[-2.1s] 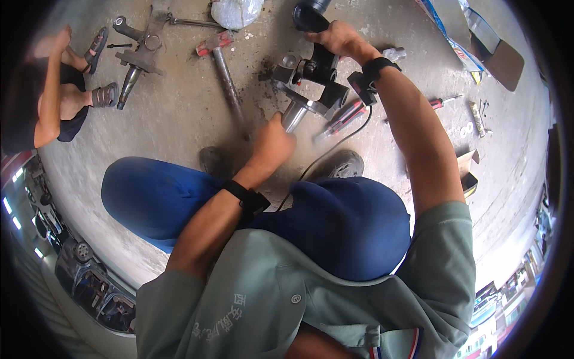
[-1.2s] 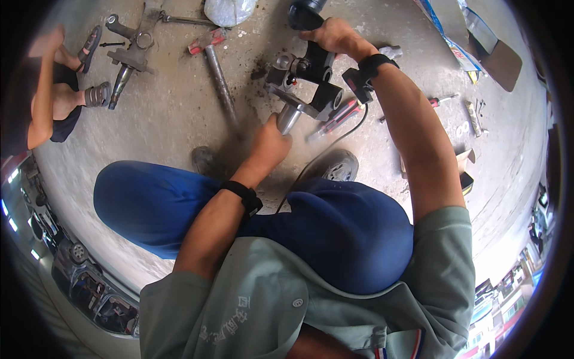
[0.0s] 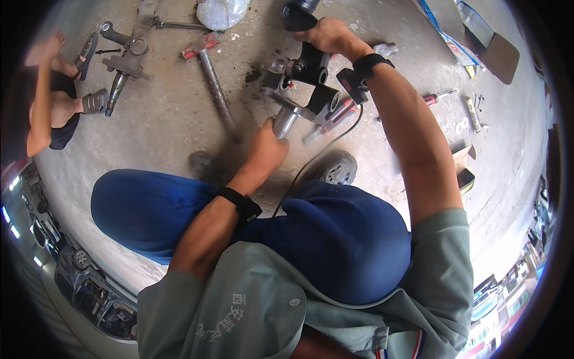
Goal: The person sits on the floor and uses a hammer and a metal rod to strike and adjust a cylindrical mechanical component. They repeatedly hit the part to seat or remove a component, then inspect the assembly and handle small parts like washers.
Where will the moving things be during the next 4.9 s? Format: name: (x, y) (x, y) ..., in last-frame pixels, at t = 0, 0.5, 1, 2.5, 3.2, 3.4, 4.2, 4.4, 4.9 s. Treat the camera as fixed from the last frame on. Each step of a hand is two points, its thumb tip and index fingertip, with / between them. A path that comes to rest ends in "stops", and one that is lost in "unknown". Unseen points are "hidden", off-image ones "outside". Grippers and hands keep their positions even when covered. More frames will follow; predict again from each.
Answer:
steering knuckle with shiny spindle: (292, 103) (293, 105) (293, 104) (299, 135) (305, 139) (306, 137) (291, 132) (283, 132) (255, 133)
thin metal shim washer: hidden hidden hidden hidden (318, 134) (319, 132) (455, 129) (462, 130) (462, 130)
left hand: (283, 138)/(278, 127) (279, 140)/(276, 129) (280, 140)/(275, 131) (287, 192)/(286, 179) (291, 191)/(289, 178) (290, 189)/(289, 175) (282, 185)/(278, 173) (280, 181)/(275, 172) (267, 177)/(265, 171)
right hand: (308, 36)/(293, 36) (298, 36)/(301, 41) (308, 36)/(293, 38) (322, 123)/(323, 129) (308, 133)/(315, 138) (313, 134)/(315, 135) (450, 131)/(449, 137) (411, 106)/(418, 101) (275, 78)/(273, 68)

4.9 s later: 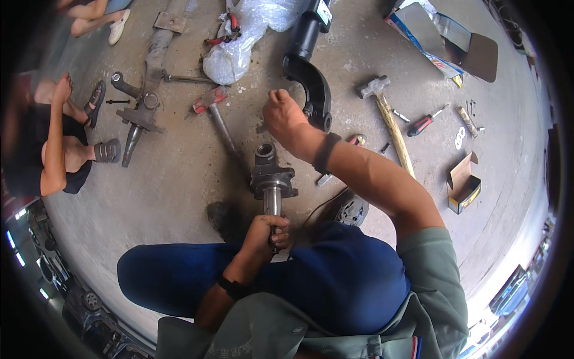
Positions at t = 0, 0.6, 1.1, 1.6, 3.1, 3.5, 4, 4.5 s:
steering knuckle with shiny spindle: (271, 181) (267, 178) (266, 163) (193, 142) (90, 182) stops
small round metal bearing: hidden hidden (452, 141) (453, 129) (236, 28) (240, 25) (237, 25) (167, 55)
left hand: (286, 221)/(283, 216) (273, 214)/(273, 212) (272, 201)/(268, 202) (177, 194)/(168, 190) (173, 240)/(169, 243) (156, 222)/(163, 223) (98, 121)/(100, 123) (111, 156)/(125, 161)
right hand: (282, 127)/(279, 117) (275, 119)/(274, 104) (447, 136)/(454, 144) (445, 123)/(451, 122) (239, 40)/(240, 27) (239, 34)/(241, 24) (238, 34)/(237, 23) (176, 64)/(172, 54)

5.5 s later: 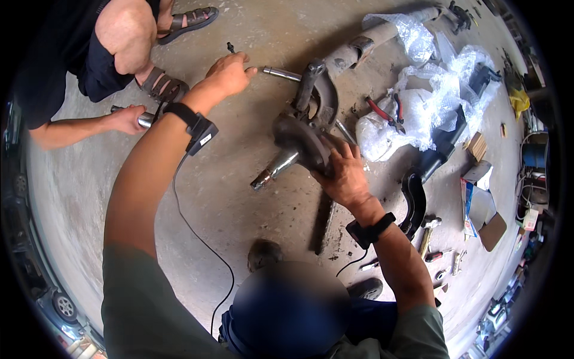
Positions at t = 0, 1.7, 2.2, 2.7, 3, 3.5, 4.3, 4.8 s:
red and black utility knife: (371, 264) (371, 264) (371, 264) (371, 264) (371, 264) (371, 264) (381, 258) (412, 234)
steel kingpin: (280, 74) (426, 82) (467, 204) (463, 210) (463, 210) (463, 210) (463, 210) hidden
large blue and white cardboard box: (480, 205) (480, 205) (468, 221) stops
short wooden stick: (457, 262) (457, 262) (457, 262) (457, 262) (452, 261) (478, 268) (467, 233) (467, 233)
left hand: (251, 72)/(243, 64) (410, 55)/(393, 69) (479, 214)/(475, 216) (486, 204)/(483, 192) (449, 238)/(449, 220) (430, 257)/(431, 238) (378, 301)/(378, 285) (365, 303)/(365, 287)
right hand: (317, 172)/(323, 136) (481, 231)/(466, 227) (453, 245)/(447, 240) (442, 270)/(445, 269) (450, 264)/(451, 261) (471, 269)/(477, 268) (400, 257)/(401, 246) (410, 251)/(423, 242)

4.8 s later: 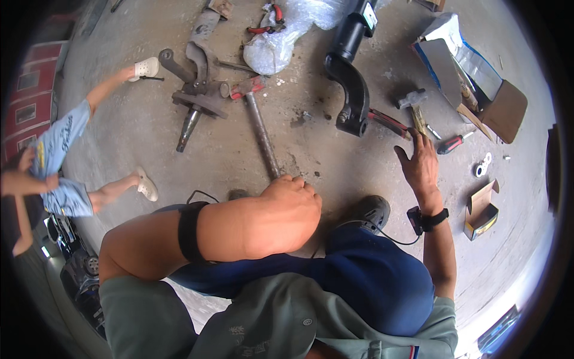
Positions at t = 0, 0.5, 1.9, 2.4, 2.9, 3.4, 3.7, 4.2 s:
wooden-handled sledgehammer: (419, 121) (425, 140) (410, 151) (409, 150) (409, 149) (410, 148) (408, 148) (426, 151)
red-handled pliers: (269, 22) (269, 22) (269, 22) (269, 22) (269, 22) (302, 32) (282, 39) (260, 15)
long steel socket wrench: (236, 66) (236, 66) (235, 53) (257, 50) (280, 31) (284, 41) (259, 45) (243, 37)
left hand: (306, 226)/(302, 205) (307, 220)/(307, 201) (241, 69)/(240, 69) (258, 82)/(259, 79) (279, 35)/(279, 27) (300, 40)/(289, 38) (293, 29)/(291, 40) outside/(284, 15)
right hand: (402, 148)/(414, 129) (423, 178)/(435, 167) (396, 191)/(396, 196) (394, 190)/(394, 196) (393, 189)/(393, 197) (394, 187)/(393, 193) (399, 186)/(395, 189) (436, 206)/(430, 204)

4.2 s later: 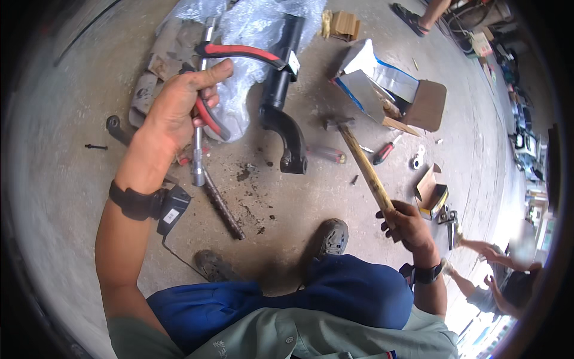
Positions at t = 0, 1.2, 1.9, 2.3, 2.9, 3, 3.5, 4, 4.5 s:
wooden-handled sledgehammer: (366, 169) (348, 115) (287, 145) hidden hidden hidden hidden hidden hidden
red-handled pliers: (215, 81) (230, 81) hidden hidden hidden hidden hidden hidden hidden
long steel socket wrench: (200, 103) (226, 86) hidden hidden hidden hidden hidden hidden hidden
left hand: (229, 65)/(231, 79) (270, 89)/(260, 92) (69, 220)/(84, 231) unknown
right hand: (388, 209)/(382, 209) (378, 151)/(378, 150) (295, 240)/(306, 267) unknown

